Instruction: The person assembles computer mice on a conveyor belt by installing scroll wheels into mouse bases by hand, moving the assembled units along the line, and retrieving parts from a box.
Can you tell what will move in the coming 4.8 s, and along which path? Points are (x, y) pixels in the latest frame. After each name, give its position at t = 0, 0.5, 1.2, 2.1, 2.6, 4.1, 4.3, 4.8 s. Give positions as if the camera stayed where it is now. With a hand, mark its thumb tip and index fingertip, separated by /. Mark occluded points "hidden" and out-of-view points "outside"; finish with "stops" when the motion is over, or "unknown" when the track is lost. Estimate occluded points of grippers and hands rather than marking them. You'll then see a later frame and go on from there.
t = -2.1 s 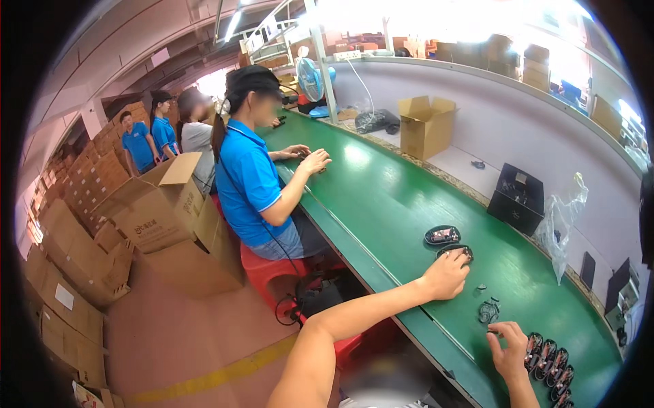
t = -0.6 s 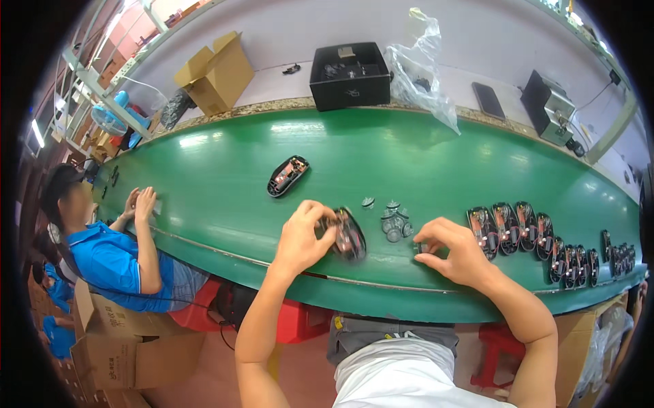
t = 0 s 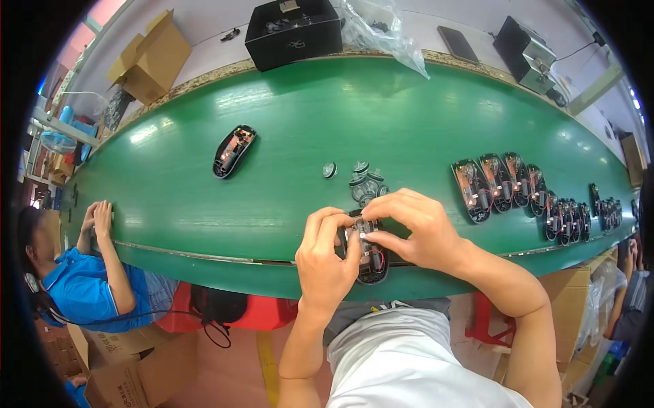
black mouse base with circuit board: (368, 250) (363, 243) (368, 238) (375, 246) (370, 246) (434, 174) stops
black mouse base with circuit board: (234, 151) (234, 151) (234, 151) (234, 151) (234, 151) (234, 151) (259, 157) (321, 185)
grey scroll wheel: (360, 215) (357, 219) (354, 215) (349, 223) hidden hidden hidden hidden
left hand: (353, 233)/(348, 221) (349, 234)/(348, 221) (348, 237)/(349, 226) (339, 235)/(337, 221) (338, 238)/(334, 225) (228, 149)/(227, 134) (257, 159)/(255, 150) (299, 174)/(295, 162)
right hand: (371, 236)/(371, 216) (367, 235)/(366, 219) (364, 229)/(364, 212) (353, 235)/(355, 221) (360, 244)/(358, 230) (420, 199)/(429, 168) (404, 192)/(410, 171) (406, 209)/(406, 195)

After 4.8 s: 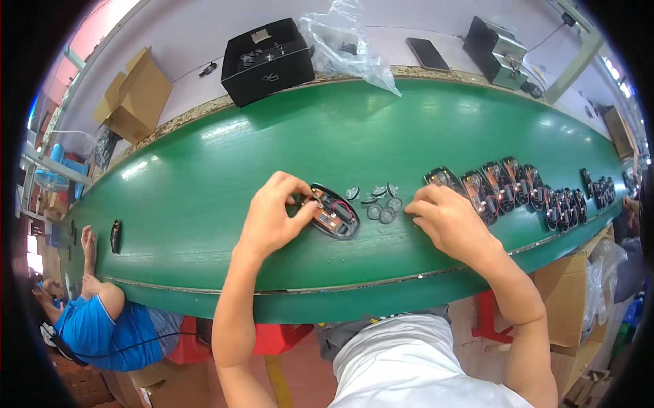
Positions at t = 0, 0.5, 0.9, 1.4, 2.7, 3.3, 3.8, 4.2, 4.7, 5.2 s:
black mouse base with circuit board: (330, 211) (337, 227) (337, 233) (343, 232) (352, 235) (365, 253) (472, 228) (457, 195) hidden hidden
black mouse base with circuit board: (115, 236) (115, 236) (115, 236) (115, 236) (115, 236) (115, 236) (120, 236) (133, 238) (274, 196) (309, 194)
grey scroll wheel: (412, 212) (338, 209) (335, 211) (337, 212) (339, 212) hidden hidden hidden hidden hidden
left hand: (307, 202)/(301, 191) (329, 222)/(321, 207) (329, 223)/(322, 210) (332, 219)/(327, 209) (332, 218)/(327, 212) (259, 181)/(253, 174) (133, 242)/(117, 241) (148, 234)/(141, 235) (310, 184)/(293, 174) (330, 168)/(330, 159)
right hand: (416, 225)/(415, 211) (354, 223)/(345, 204) (345, 221)/(334, 204) (346, 219)/(339, 202) (342, 217)/(342, 204) (373, 269)/(353, 249) (473, 234)/(461, 218) (460, 201)/(453, 174) (428, 194)/(416, 175) (431, 191)/(426, 183)

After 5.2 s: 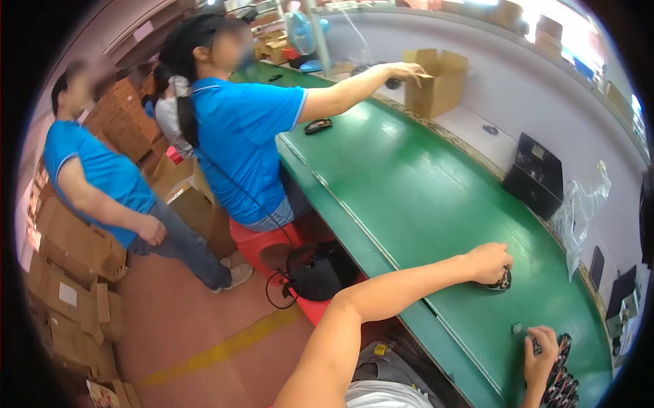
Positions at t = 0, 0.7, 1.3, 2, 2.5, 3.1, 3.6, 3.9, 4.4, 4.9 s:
black mouse base with circuit board: (495, 277) (498, 304) (507, 319) (505, 319) (504, 319) (504, 324) (509, 327) (498, 325) (523, 379) (539, 392)
grey scroll wheel: (535, 345) (516, 304) (507, 303) (502, 306) (498, 305) (499, 306) hidden hidden hidden hidden
left hand: (501, 275)/(504, 270) (493, 290)/(501, 285) (494, 304)/(496, 296) (492, 306)/(492, 300) (489, 305)/(488, 300) (492, 306)/(491, 300) (505, 309)/(509, 304) (493, 262)/(497, 261) (508, 324)/(525, 304) (531, 367)/(540, 357)
right hand: (529, 342)/(532, 335) (511, 310)/(521, 302) (504, 309)/(513, 298) (501, 316)/(507, 309) (499, 313)/(502, 313) (499, 311)/(505, 305) (504, 322)/(517, 306) (478, 335)/(491, 314) (509, 386)/(532, 363) (524, 393)/(549, 378)

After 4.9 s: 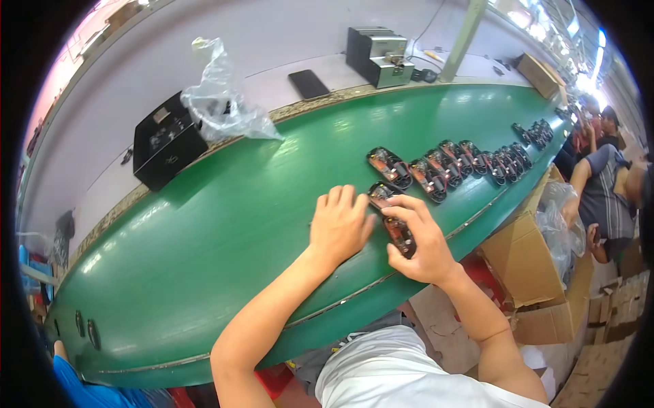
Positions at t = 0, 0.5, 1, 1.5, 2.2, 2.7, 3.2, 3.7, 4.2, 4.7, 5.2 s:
black mouse base with circuit board: (400, 234) (357, 217) (375, 208) stops
black mouse base with circuit board: (80, 323) (80, 323) (80, 323) (80, 323) (80, 323) (80, 320) (84, 323) (161, 262) (245, 233) (252, 245) (281, 266)
black mouse base with circuit board: (93, 334) (93, 334) (93, 334) (93, 334) (93, 334) (98, 336) (97, 336) (155, 287) (219, 281) (222, 269) (222, 269)
bunch of grey scroll wheels: (347, 209) (248, 247) (235, 271) (267, 257) (278, 260) (283, 254) (278, 250) (280, 256) (300, 239) (282, 244) hidden
grey scroll wheel: hidden hidden hidden hidden hidden hidden hidden hidden hidden (286, 245) (300, 224)
left hand: (367, 218)/(360, 204) (252, 243)/(247, 243) (232, 259)/(228, 258) (233, 263)/(215, 242) (122, 271)/(118, 270) (94, 306)/(83, 312) (92, 303)/(85, 316) (184, 256)/(161, 276) (254, 237)/(248, 217) (243, 235)/(241, 219) (281, 244)/(275, 237)
right hand: (394, 246)/(389, 211) (335, 233)/(327, 214) (233, 236)/(217, 266) (243, 235)/(239, 251) (285, 256)/(282, 255) (291, 247)/(287, 246) (294, 251)/(288, 250) (286, 256)/(279, 253) (303, 246)/(292, 231) (291, 253)/(288, 238) (307, 229)/(290, 216)

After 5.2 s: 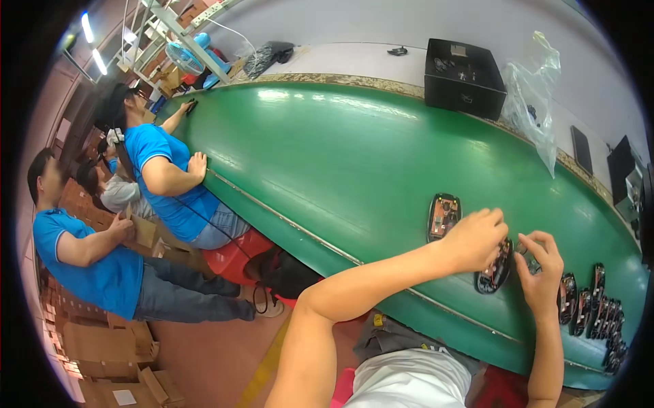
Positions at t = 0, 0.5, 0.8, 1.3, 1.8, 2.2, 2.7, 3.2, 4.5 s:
black mouse base with circuit board: (494, 265) (507, 272) (511, 279) (515, 279) (519, 283) (526, 283) stops
black mouse base with circuit board: (443, 220) (443, 220) (443, 220) (443, 220) (443, 220) (443, 220) (462, 232) (486, 253) (506, 265)
bunch of grey scroll wheels: hidden hidden hidden hidden hidden hidden (533, 270) hidden (554, 287)
grey scroll wheel: (523, 250) (505, 249) (505, 258) (504, 256) (504, 257) (516, 257) hidden hidden hidden
left hand: (495, 245)/(497, 238) (491, 254)/(495, 244) (495, 259)/(499, 248) (496, 258)/(498, 248) (495, 258)/(500, 248) (497, 255)/(507, 244) (456, 219)/(463, 207) (479, 237)/(481, 224) (439, 226)/(441, 216)
right hand: (521, 257)/(524, 239) (507, 260)/(515, 243) (505, 268)/(514, 256) (506, 265)/(508, 259) (502, 265)/(507, 257) (515, 263)/(522, 248) (530, 276)/(535, 262) (506, 244)/(510, 224) (549, 292)/(560, 262)

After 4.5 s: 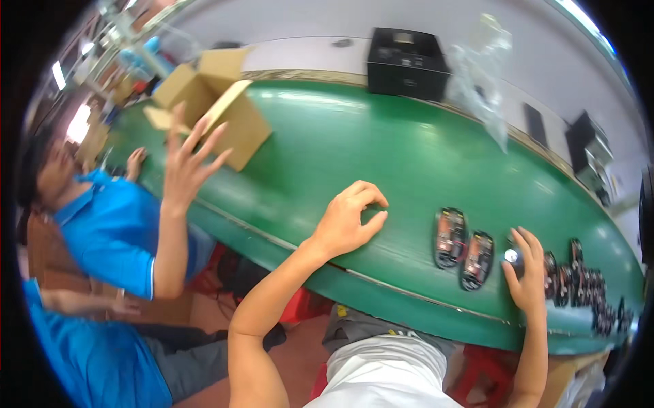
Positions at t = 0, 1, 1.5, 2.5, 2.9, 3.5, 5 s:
black mouse base with circuit board: (175, 143) (175, 143) (183, 166) (233, 146) (444, 258) stops
black mouse base with circuit board: hidden hidden hidden (254, 135) (352, 196) (400, 241) (411, 243)
bunch of grey scroll wheels: (514, 259) (520, 243) (528, 246) (516, 238) (496, 243) (443, 221) (470, 228)
left hand: (379, 215)/(380, 204) (274, 150)/(270, 141) (195, 135)/(178, 136) (283, 140)/(254, 136) (354, 176)/(349, 165) (395, 222)/(396, 210) (400, 224)/(407, 210)
right hand: (509, 265)/(516, 234) (527, 231)/(516, 228) (538, 233)/(526, 233) (520, 231)/(516, 225) (485, 239)/(484, 227) (416, 227)/(416, 211) (459, 229)/(454, 208)

